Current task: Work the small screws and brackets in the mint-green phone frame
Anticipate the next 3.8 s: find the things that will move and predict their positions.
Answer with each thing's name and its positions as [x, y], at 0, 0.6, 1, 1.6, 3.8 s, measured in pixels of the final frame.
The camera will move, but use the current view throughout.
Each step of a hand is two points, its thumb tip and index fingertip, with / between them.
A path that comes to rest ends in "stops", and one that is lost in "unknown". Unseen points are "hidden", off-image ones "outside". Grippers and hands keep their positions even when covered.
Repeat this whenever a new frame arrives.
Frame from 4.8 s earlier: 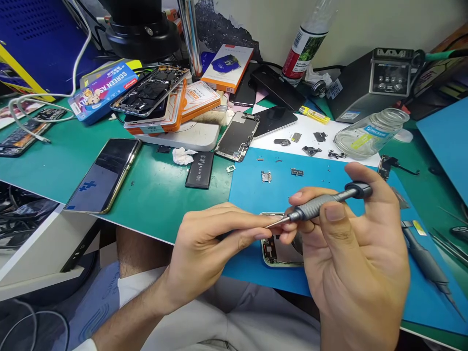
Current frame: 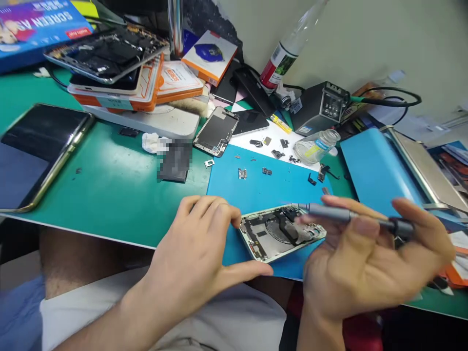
mint-green phone frame: [282, 232] [273, 245] [273, 245] [273, 245] [275, 218]
gray precision screwdriver: hidden [319, 201] [293, 204] [293, 207] hidden
left hand: [271, 264]/[238, 228] [254, 231]/[256, 204] [269, 219]/[283, 206] [265, 221]/[293, 212] [261, 237]/[242, 227]

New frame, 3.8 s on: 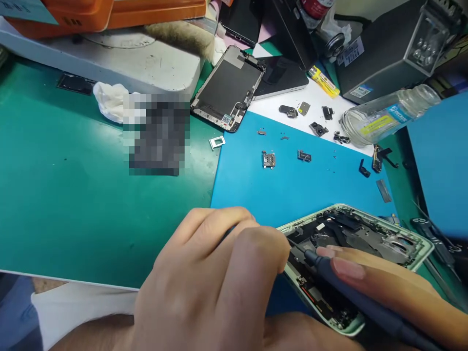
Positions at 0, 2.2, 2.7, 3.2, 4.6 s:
mint-green phone frame: [351, 258] [348, 254] [348, 256] [328, 268] [328, 268]
gray precision screwdriver: hidden hidden hidden [422, 259] [416, 274]
left hand: [311, 282]/[280, 267] [288, 275]/[307, 254] [283, 284]/[294, 263] [334, 333]/[295, 238] unknown

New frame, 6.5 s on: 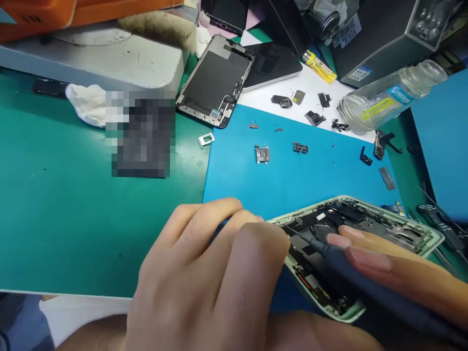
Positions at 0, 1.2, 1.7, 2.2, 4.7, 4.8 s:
mint-green phone frame: [350, 249] hidden [353, 248] [369, 252] [337, 263] [342, 266]
gray precision screwdriver: hidden hidden hidden [340, 275] outside outside

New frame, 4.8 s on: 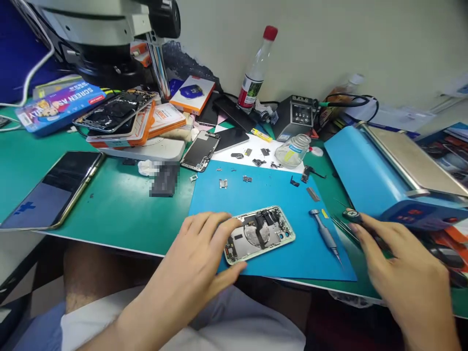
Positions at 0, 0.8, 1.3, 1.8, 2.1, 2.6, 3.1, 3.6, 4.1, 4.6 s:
mint-green phone frame: [258, 235] [248, 237] stops
gray precision screwdriver: [362, 224] [352, 233] stops
phone logic board with thin cable: [306, 174] [306, 174] [306, 174] [306, 174] [306, 174] [306, 174] [303, 168] [299, 159] [193, 233] [187, 227]
left hand: [235, 254]/[240, 225] [224, 268]/[231, 245] [182, 187]/[182, 191] [133, 177]/[123, 164] [144, 171]/[136, 156] [292, 181]/[291, 165] unknown
right hand: [349, 223]/[344, 212] [266, 269]/[273, 222] [262, 272]/[267, 232] [276, 266]/[273, 235] [281, 264]/[272, 240] [282, 258]/[273, 242] [284, 258]/[272, 247] [289, 256]/[272, 242] [286, 248]/[271, 232] [281, 233]/[268, 226]

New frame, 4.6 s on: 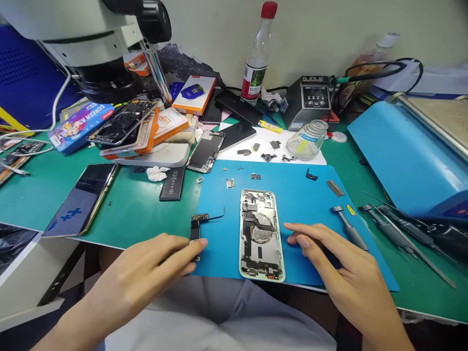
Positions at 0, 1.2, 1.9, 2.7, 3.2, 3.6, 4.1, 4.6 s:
phone logic board with thin cable: [196, 230] [254, 234] [252, 223] [249, 219] [249, 216] [250, 215] stops
left hand: [185, 261]/[205, 242] [260, 246]/[261, 235] [245, 241]/[254, 237] [237, 235]/[251, 231] [240, 236]/[251, 230] [244, 233]/[253, 222] [235, 232]/[248, 229] [243, 227]/[247, 218]
right hand: [296, 236]/[281, 227] [295, 240]/[284, 226] [266, 210]/[263, 198] [262, 208]/[260, 200] [263, 207]/[261, 201] [266, 204]/[261, 203] [264, 205]/[262, 203] [265, 203]/[258, 199]

